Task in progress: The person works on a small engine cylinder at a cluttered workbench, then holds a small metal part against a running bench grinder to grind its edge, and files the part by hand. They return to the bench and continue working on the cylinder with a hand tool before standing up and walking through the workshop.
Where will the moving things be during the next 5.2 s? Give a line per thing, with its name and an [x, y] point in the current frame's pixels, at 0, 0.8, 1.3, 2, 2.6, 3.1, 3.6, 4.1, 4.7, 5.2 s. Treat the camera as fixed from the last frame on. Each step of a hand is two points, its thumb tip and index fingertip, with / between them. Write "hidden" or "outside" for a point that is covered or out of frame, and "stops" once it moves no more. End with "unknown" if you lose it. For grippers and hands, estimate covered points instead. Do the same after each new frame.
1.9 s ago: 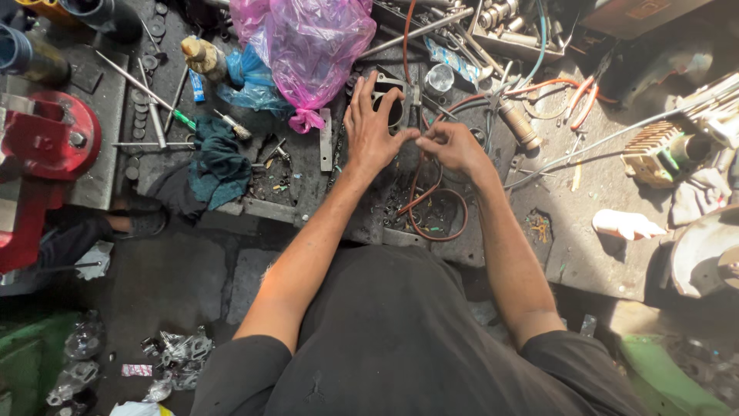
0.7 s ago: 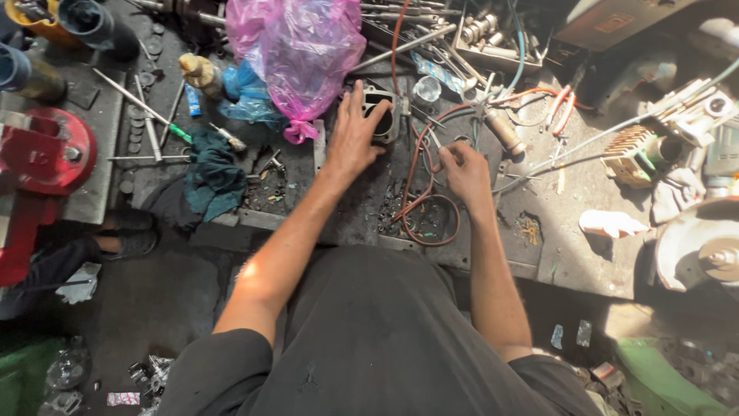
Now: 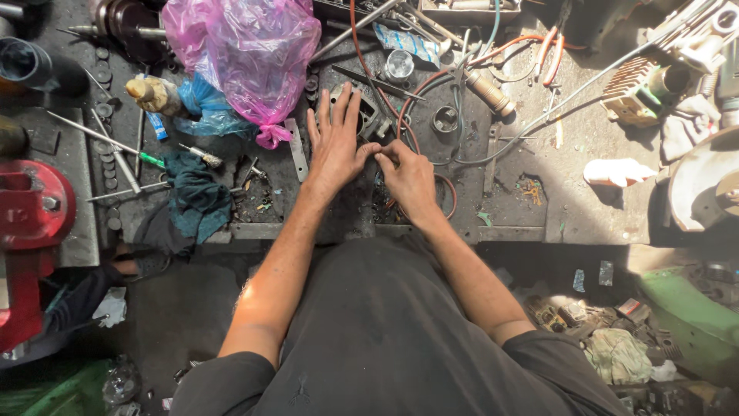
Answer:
yellow-handled metal scraper: [379, 151] [388, 138] [388, 136] [390, 137] [388, 134] [387, 132] [384, 127] [400, 124] [370, 146] [378, 137]
left hand: [380, 148]/[358, 92] [386, 134]/[364, 111] [384, 130]/[362, 117] [386, 141]/[362, 117] [387, 131]/[359, 106] [387, 130]/[359, 108] [384, 127]/[355, 102] [363, 149]/[330, 99] [373, 143]/[350, 94] [378, 134]/[350, 99]
right hand: [379, 156]/[384, 153] [387, 144]/[390, 145] [387, 143]/[390, 144] [389, 146]/[390, 144] [385, 138]/[388, 140] [385, 140]/[390, 141] [382, 138]/[390, 138] [406, 134]/[408, 128] [370, 152]/[375, 144] [376, 147]/[381, 138]

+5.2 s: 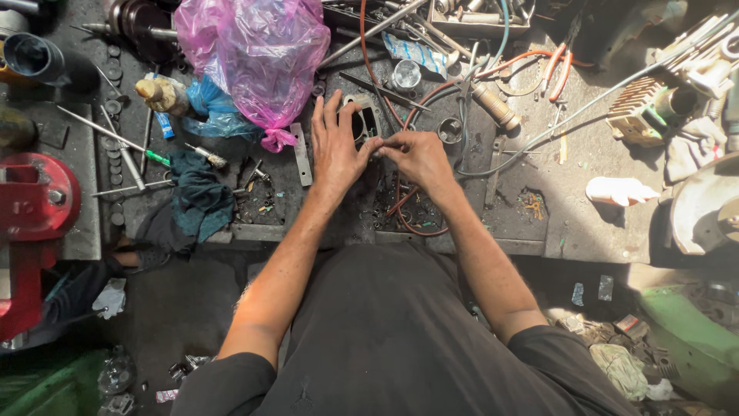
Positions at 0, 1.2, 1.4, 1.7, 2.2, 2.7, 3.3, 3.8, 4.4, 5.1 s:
yellow-handled metal scraper: [382, 144] [387, 134] [393, 148] [416, 147] [401, 168] [408, 152] outside outside [462, 108] [311, 197]
dark teal rag: [200, 193] [200, 193] [200, 193] [200, 193] [200, 193] [200, 193] [200, 193] [200, 193] [200, 193] [209, 181]
left hand: [382, 141]/[356, 106] [388, 129]/[357, 102] [384, 148]/[357, 102] [371, 150]/[366, 125] [387, 157]/[392, 153] [359, 160]/[357, 153] [315, 150]/[308, 130] [331, 160]/[330, 144] [348, 172]/[351, 153] [233, 201]/[208, 193]
right hand: [380, 154]/[385, 145] [387, 138]/[390, 128] [396, 157]/[399, 150] [423, 159]/[417, 156] [411, 181]/[408, 170] [418, 166]/[421, 155] outside outside [462, 116]/[460, 101] [322, 214]/[308, 193]

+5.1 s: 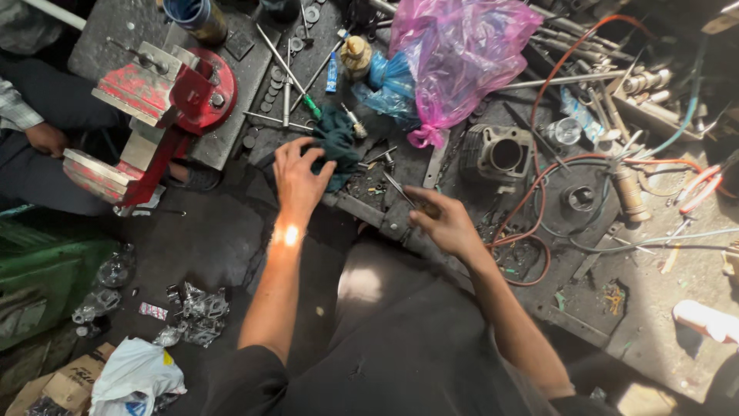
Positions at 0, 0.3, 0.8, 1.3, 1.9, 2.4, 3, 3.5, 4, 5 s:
yellow-handled metal scraper: [406, 195] [375, 180] [366, 175] [376, 191] [503, 302] outside outside outside outside outside
dark teal rag: [335, 141] [351, 151] [329, 146] [325, 146] [350, 147] hidden hidden hidden hidden hidden
left hand: [333, 166]/[319, 150] [340, 162]/[338, 151] [331, 139]/[329, 136] [319, 137]/[340, 125] [507, 283]/[520, 269] outside outside outside outside outside
right hand: [410, 215]/[405, 190] [367, 188]/[367, 170] [373, 194]/[372, 185] [385, 210]/[388, 203] [514, 320]/[513, 298] outside outside outside outside outside

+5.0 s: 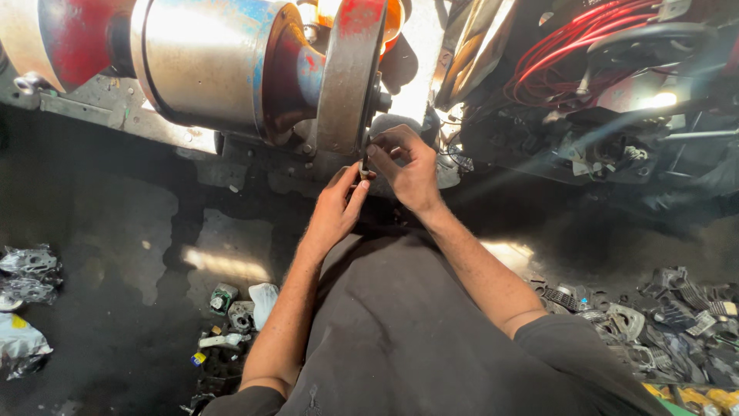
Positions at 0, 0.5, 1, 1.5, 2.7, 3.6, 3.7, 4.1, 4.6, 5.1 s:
left hand: [366, 183]/[367, 162] [369, 183]/[371, 164] [376, 185]/[377, 162] [365, 198]/[366, 169] [378, 182]/[384, 168] [365, 176]/[379, 159] [365, 176]/[380, 158] [361, 173]/[377, 157] [367, 174]/[381, 162] [354, 192]/[362, 168]
right hand: [371, 151]/[372, 144] [370, 147]/[370, 141] [372, 147]/[371, 140] [391, 151]/[389, 148] [376, 143]/[376, 138] [385, 148]/[388, 143] [382, 146]/[384, 142] [376, 145]/[379, 138] [375, 143]/[376, 138] [393, 157]/[389, 152]

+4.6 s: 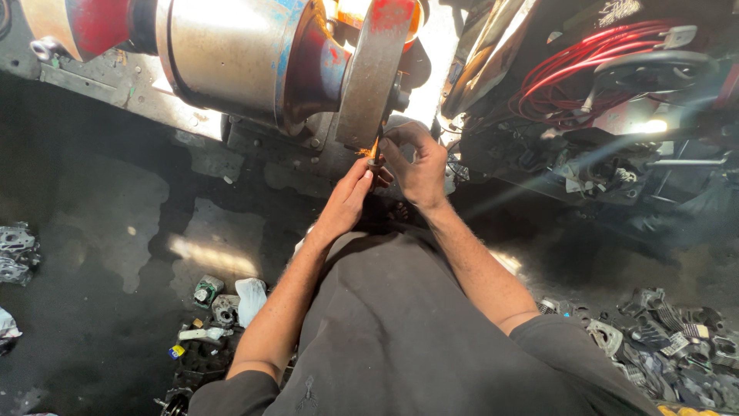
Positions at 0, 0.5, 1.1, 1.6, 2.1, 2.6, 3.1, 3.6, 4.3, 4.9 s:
yellow-handled metal scraper: [376, 151] [380, 165] [381, 152] [377, 149] [375, 153] [409, 195] [382, 160] [374, 152] [376, 154] [392, 170]
left hand: [371, 174]/[385, 163] [358, 190]/[367, 167] [369, 172]/[382, 156] [369, 170]/[382, 155] [375, 173]/[388, 168] [380, 217]/[389, 189] [374, 182]/[382, 167] [369, 170]/[373, 154] [374, 172]/[377, 157] [377, 192]/[379, 173]
right hand: [382, 144]/[384, 138] [399, 159]/[395, 154] [388, 142]/[392, 136] [383, 140]/[386, 135] [382, 145]/[384, 138] [436, 192]/[431, 182] [395, 149]/[398, 144] [381, 141]/[385, 137] [383, 141]/[384, 134] [419, 159]/[416, 151]

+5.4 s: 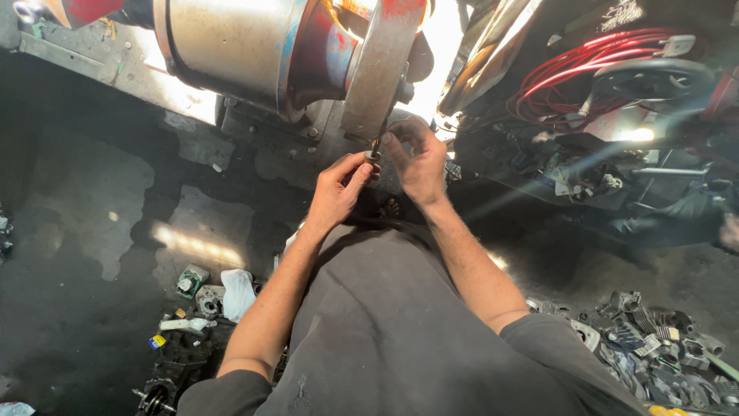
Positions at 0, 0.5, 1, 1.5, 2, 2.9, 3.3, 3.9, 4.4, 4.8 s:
yellow-handled metal scraper: [376, 146] [376, 147] [390, 159] [386, 159] [380, 146] [379, 149] [403, 169] [386, 153] [378, 146] [380, 148]
left hand: [369, 168]/[375, 155] [373, 170]/[377, 156] [377, 184]/[376, 165] [374, 172]/[383, 161] [371, 166]/[382, 153] [374, 168]/[385, 157] [382, 194]/[381, 171] [376, 170]/[386, 156] [369, 161]/[380, 147] [374, 166]/[383, 154]
right hand: [384, 137]/[387, 133] [385, 135]/[385, 130] [414, 153]/[408, 141] [404, 146]/[403, 142] [387, 136]/[392, 133] [386, 135]/[388, 132] [431, 163]/[424, 157] [399, 141]/[402, 134] [386, 134]/[388, 131] [386, 135]/[389, 131]

